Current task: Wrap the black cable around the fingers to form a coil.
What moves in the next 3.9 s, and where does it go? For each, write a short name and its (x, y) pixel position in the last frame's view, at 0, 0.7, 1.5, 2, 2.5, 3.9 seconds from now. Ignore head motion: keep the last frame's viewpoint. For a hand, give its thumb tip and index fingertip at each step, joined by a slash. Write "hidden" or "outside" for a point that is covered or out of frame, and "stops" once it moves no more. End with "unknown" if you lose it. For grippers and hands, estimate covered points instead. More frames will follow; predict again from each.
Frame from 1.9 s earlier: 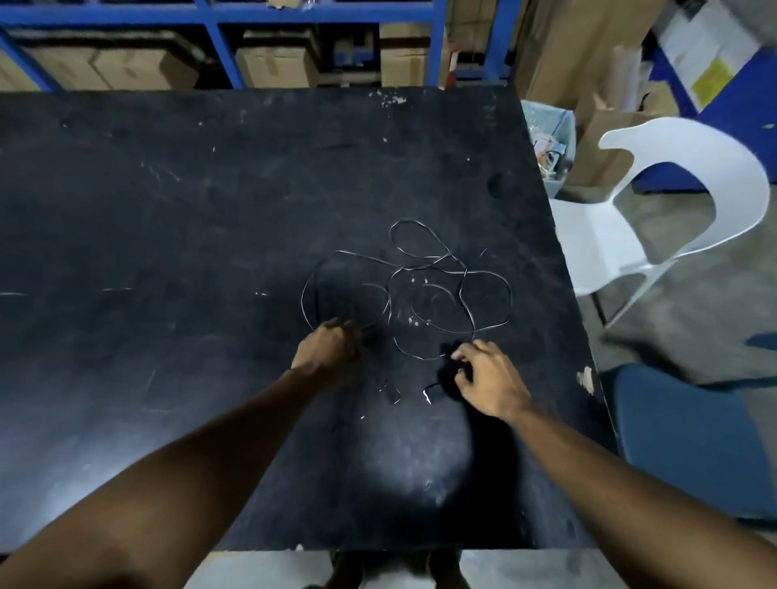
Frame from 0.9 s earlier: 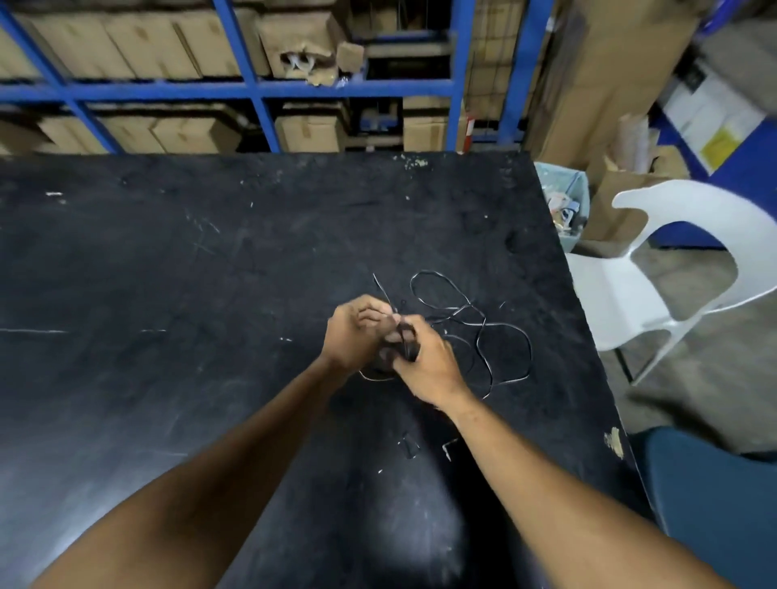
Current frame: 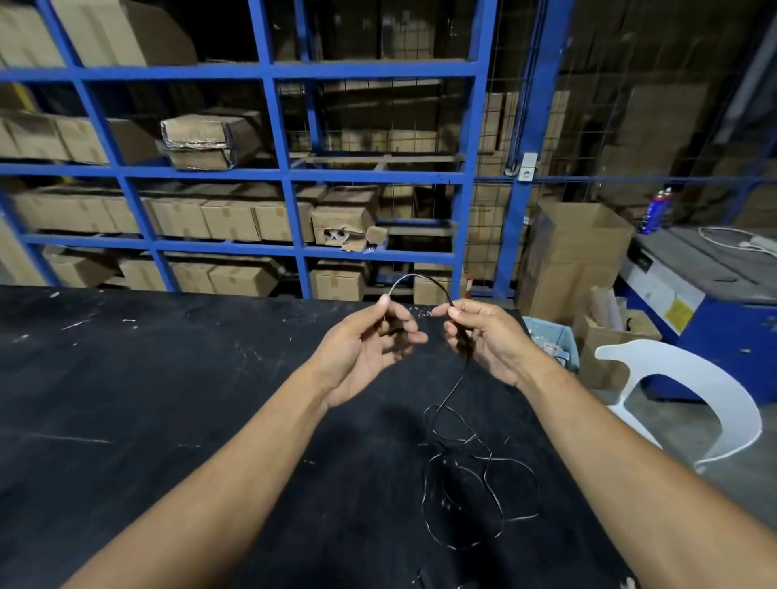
black cable: (459, 401) (451, 381) (487, 417) (481, 412) (443, 378) (387, 329)
left hand: (388, 301)/(409, 318) (347, 191)/(377, 169) (368, 243)/(396, 239) (412, 292)/(443, 306) (404, 229)/(450, 213) (405, 282)/(451, 291)
right hand: (447, 313)/(432, 316) (421, 325)/(401, 326) (425, 303)/(427, 327) (426, 269)/(430, 282) (423, 312)/(410, 310) (411, 270)/(405, 279)

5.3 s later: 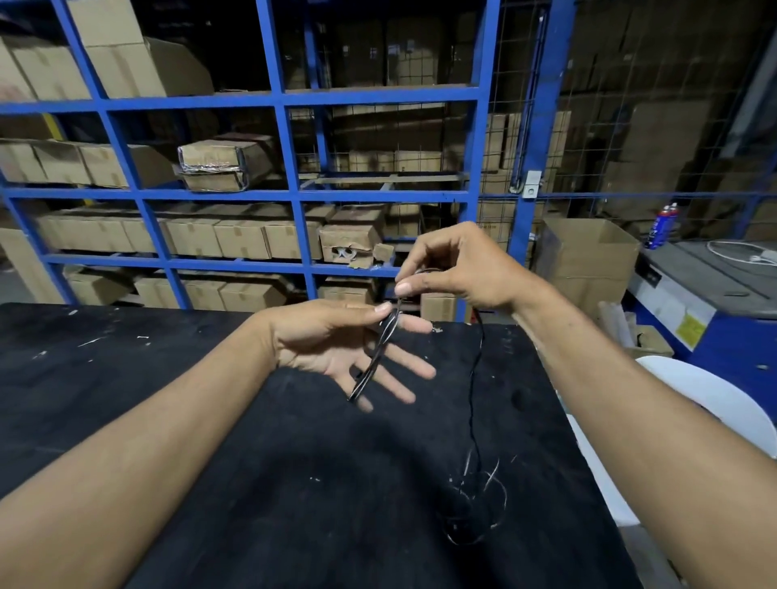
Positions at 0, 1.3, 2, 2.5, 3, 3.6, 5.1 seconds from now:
black cable: (378, 352) (308, 254) (356, 304) (366, 348) (372, 290) (345, 301) (317, 254)
left hand: (398, 317)/(434, 337) (290, 213)/(323, 196) (359, 264)/(388, 265) (387, 311)/(424, 328) (368, 240)/(409, 229) (346, 256)/(373, 254) (311, 206)/(344, 197)
right hand: (400, 289)/(402, 282) (387, 347)/(383, 349) (381, 314)/(383, 317) (401, 296)/(396, 277) (390, 343)/(369, 339) (379, 336)/(386, 345) (342, 344)/(329, 349)

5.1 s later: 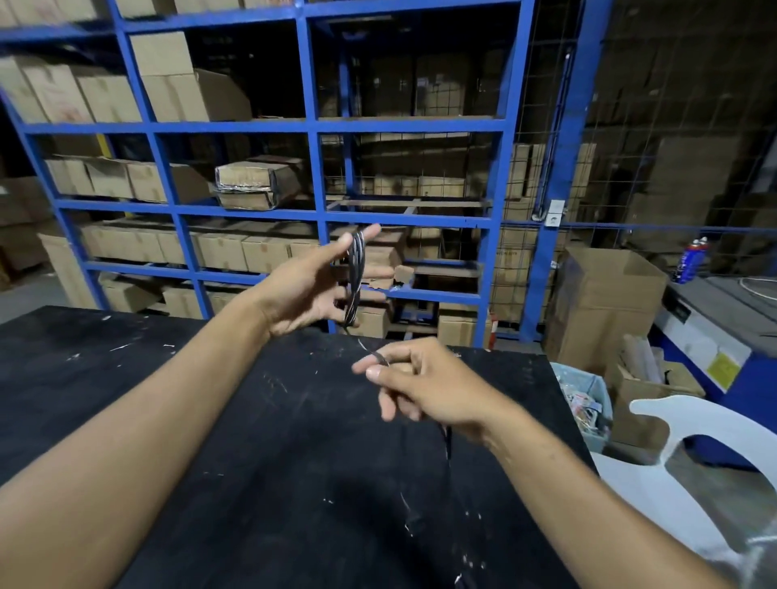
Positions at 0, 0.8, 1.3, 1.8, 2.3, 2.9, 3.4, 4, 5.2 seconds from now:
black cable: (353, 279) (387, 309) (373, 266) (376, 341) (386, 288) (356, 301) (373, 370) (374, 312) (426, 354)
left hand: (351, 234)/(381, 226) (383, 262)/(428, 255) (362, 225)/(390, 216) (406, 303)/(414, 338) (380, 241)/(426, 231) (357, 262)/(382, 254) (384, 330)/(427, 349) (359, 272)/(391, 261) (431, 335)/(421, 366)
right hand: (373, 368)/(360, 372) (419, 330)/(403, 327) (407, 349)/(397, 354) (417, 302)/(420, 294) (403, 336)/(390, 337) (397, 367)/(399, 384) (440, 295)/(434, 297) (392, 390)/(374, 381) (414, 359)/(420, 314)

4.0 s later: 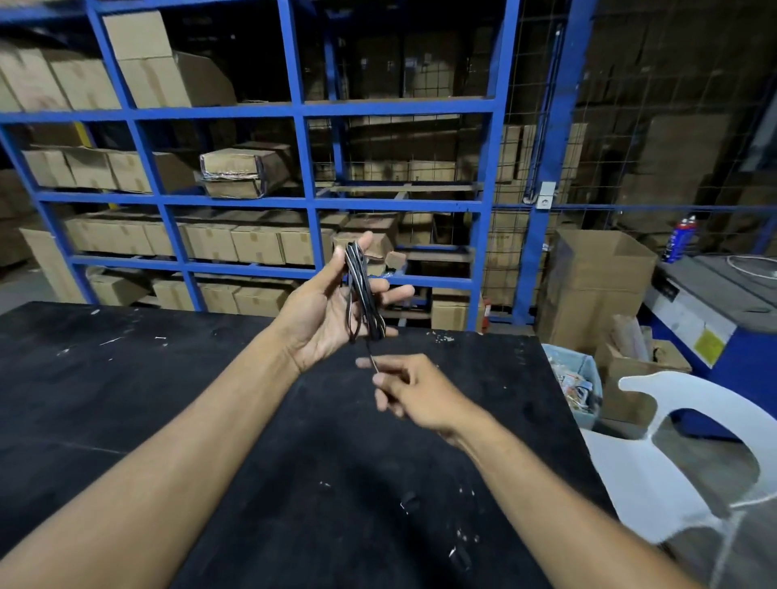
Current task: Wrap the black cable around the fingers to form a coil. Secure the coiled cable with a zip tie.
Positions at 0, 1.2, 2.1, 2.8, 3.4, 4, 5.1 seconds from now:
black cable: (362, 295) (413, 334) (411, 371) (414, 388) (428, 435) (417, 482) (461, 436)
short black cable tie: (459, 557) (459, 557) (459, 557) (459, 557) (459, 557) (462, 555) (466, 445)
left hand: (344, 254)/(377, 244) (418, 316)/(409, 347) (408, 332)/(408, 359) (418, 353)/(414, 391) (426, 410)/(419, 430) (413, 459)/(411, 481) (443, 418)/(443, 449)
right hand: (382, 372)/(364, 364) (402, 340)/(407, 295) (416, 345)/(424, 343) (424, 361)/(428, 357) (445, 411)/(444, 407) (468, 559)/(473, 549) (466, 451)/(471, 451)

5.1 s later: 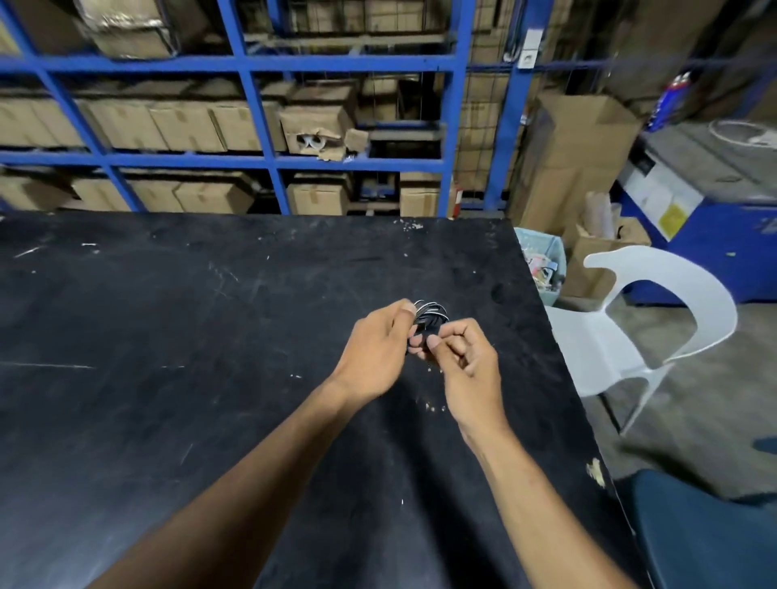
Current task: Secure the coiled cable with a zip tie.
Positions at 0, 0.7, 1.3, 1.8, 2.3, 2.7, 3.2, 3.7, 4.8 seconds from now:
black cable: (425, 322) (452, 324) (452, 319) (441, 324) (447, 330) (445, 330) (443, 330) (433, 318) (425, 345)
short black cable tie: (431, 330) (447, 307) (448, 300) (439, 304) (456, 321) (457, 320) (459, 322) (455, 314) (429, 325)
left hand: (406, 304)/(405, 337) (431, 314)/(434, 347) (429, 302)/(445, 328) (419, 302)/(442, 299) (438, 317)/(456, 320) (437, 313)/(446, 335) (438, 319)/(441, 339) (438, 322)/(432, 342) (438, 337)/(448, 343)
right hand: (432, 337)/(437, 337) (461, 337)/(468, 334) (457, 329)/(464, 327) (459, 346)/(449, 331) (473, 324)/(465, 313) (475, 318)/(466, 310) (471, 321)/(465, 311) (462, 321)/(464, 313) (429, 320)/(437, 298)

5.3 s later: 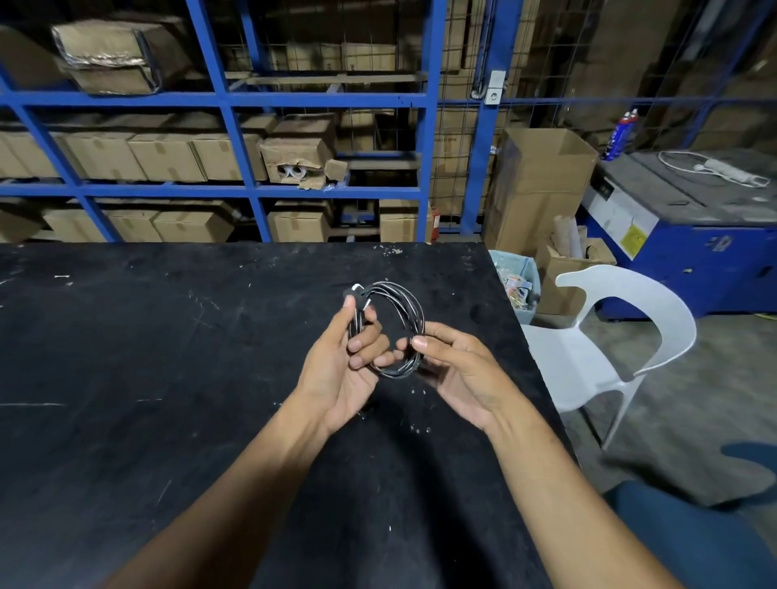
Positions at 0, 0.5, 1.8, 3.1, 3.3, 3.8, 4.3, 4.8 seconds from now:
black cable: (388, 329) (382, 321) (353, 398) (314, 404) (332, 389) (363, 363) (388, 341) (401, 329)
short black cable tie: (358, 294) (347, 294) (350, 425) (325, 422) (346, 409) (375, 385) (382, 373) (394, 359)
short black cable tie: hidden hidden hidden (392, 396) (409, 382) (414, 371) (403, 344) (406, 328)
left hand: (356, 297)/(376, 317) (333, 293)/(365, 318) (353, 360)/(358, 388) (296, 385)/(297, 391) (311, 369)/(313, 377) (342, 333)/(346, 352) (371, 319)/(380, 347) (376, 315)/(387, 352)
right hand: (410, 345)/(403, 330) (403, 342)/(408, 325) (357, 371)/(351, 358) (385, 404)/(397, 402) (402, 396)/(415, 393) (422, 375)/(429, 371) (408, 354)/(405, 345) (415, 343)/(414, 332)

